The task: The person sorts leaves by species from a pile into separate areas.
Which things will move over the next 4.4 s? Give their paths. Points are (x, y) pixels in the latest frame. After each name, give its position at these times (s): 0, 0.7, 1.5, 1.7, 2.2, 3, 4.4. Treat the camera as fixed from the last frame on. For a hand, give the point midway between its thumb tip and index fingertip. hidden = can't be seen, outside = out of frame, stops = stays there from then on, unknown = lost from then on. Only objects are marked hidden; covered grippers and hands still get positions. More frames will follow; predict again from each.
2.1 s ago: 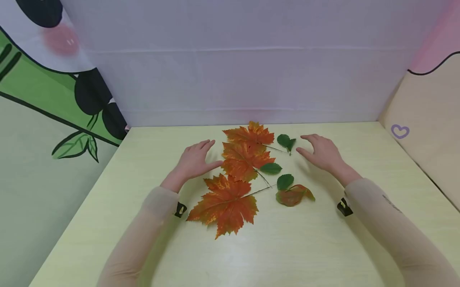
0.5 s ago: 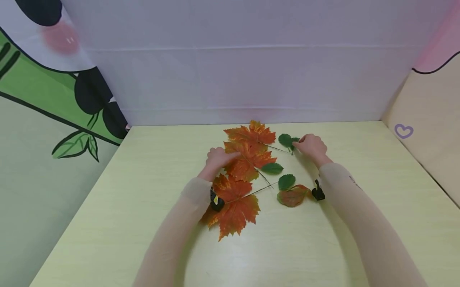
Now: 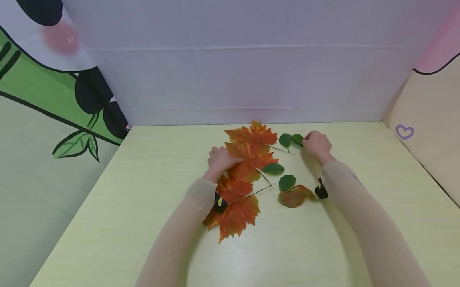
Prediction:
small dark green pointed leaf: (298, 140) (319, 134) (349, 135) (353, 135) stops
large orange maple leaf: (249, 161) (247, 162) (240, 166) stops
left hand: (227, 157) (224, 151) (217, 158) (216, 158) stops
right hand: (299, 141) (321, 134) (349, 136) (351, 138) (354, 139) (318, 135) (284, 144)

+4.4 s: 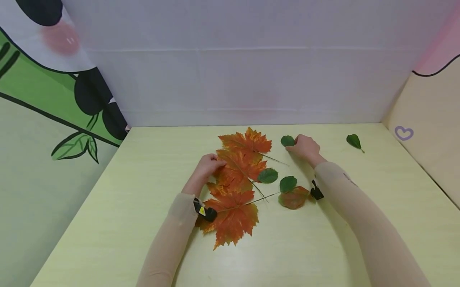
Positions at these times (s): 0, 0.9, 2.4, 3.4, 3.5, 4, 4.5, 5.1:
small round green leaf: (287, 141) (306, 134) (341, 141) stops
right hand: (285, 146) (304, 143) (339, 148) (314, 152) (311, 155) (298, 169) (292, 178) (288, 185)

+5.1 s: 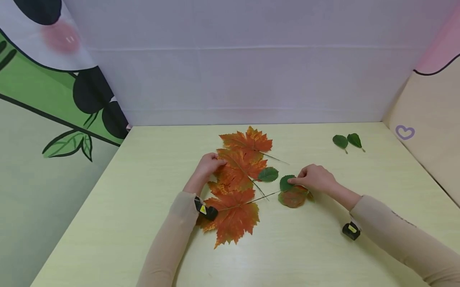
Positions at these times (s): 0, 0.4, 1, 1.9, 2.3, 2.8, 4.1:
broad serrated green leaf: (287, 183) (289, 180) (294, 172) (311, 157) (318, 149) (321, 145) (327, 143)
right hand: (287, 183) (287, 179) (291, 170) (306, 153) (313, 145) (316, 142) (324, 143)

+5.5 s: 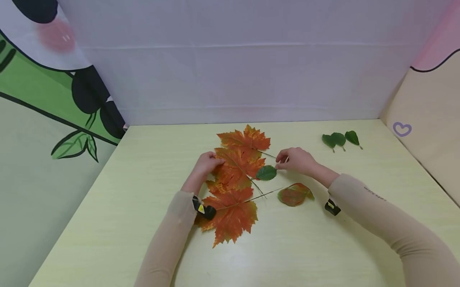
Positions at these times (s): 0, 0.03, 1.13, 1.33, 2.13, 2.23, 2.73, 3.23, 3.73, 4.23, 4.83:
oval serrated green leaf: (267, 173) (267, 173) (273, 170) (277, 167) (296, 153) (300, 150) (311, 142) (314, 142) (313, 142) (312, 143) (317, 143)
right hand: (270, 165) (269, 166) (270, 171) (273, 168) (291, 150) (295, 150) (305, 140) (308, 139) (307, 143) (310, 143) (309, 151)

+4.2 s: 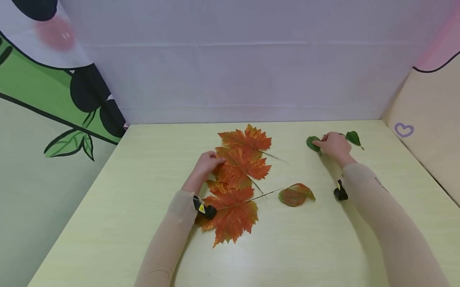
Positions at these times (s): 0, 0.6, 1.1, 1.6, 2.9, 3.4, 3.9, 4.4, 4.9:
small orange oval leaf: (305, 190) (305, 190) (305, 190) (305, 190) (310, 193) (312, 201) (317, 187) (328, 171) (336, 166)
right hand: (311, 144) (309, 151) (304, 164) (299, 180) (305, 196) (315, 202) (318, 187) (322, 168) (327, 162)

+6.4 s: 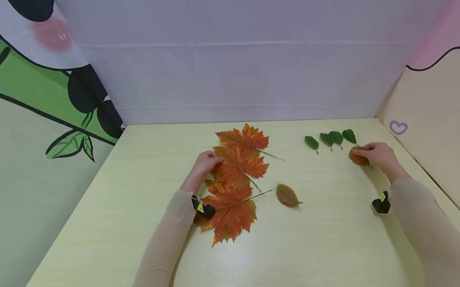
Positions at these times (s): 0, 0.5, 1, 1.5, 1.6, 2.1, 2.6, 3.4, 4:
red-orange oval leaf with green edge: (287, 195) (287, 195) (287, 195) (287, 195) (287, 195) (287, 195) (287, 194) (289, 188) (302, 178)
right hand: (349, 151) (350, 149) (353, 148) (326, 155) (319, 158) (293, 178) (280, 195) (287, 193) (301, 180)

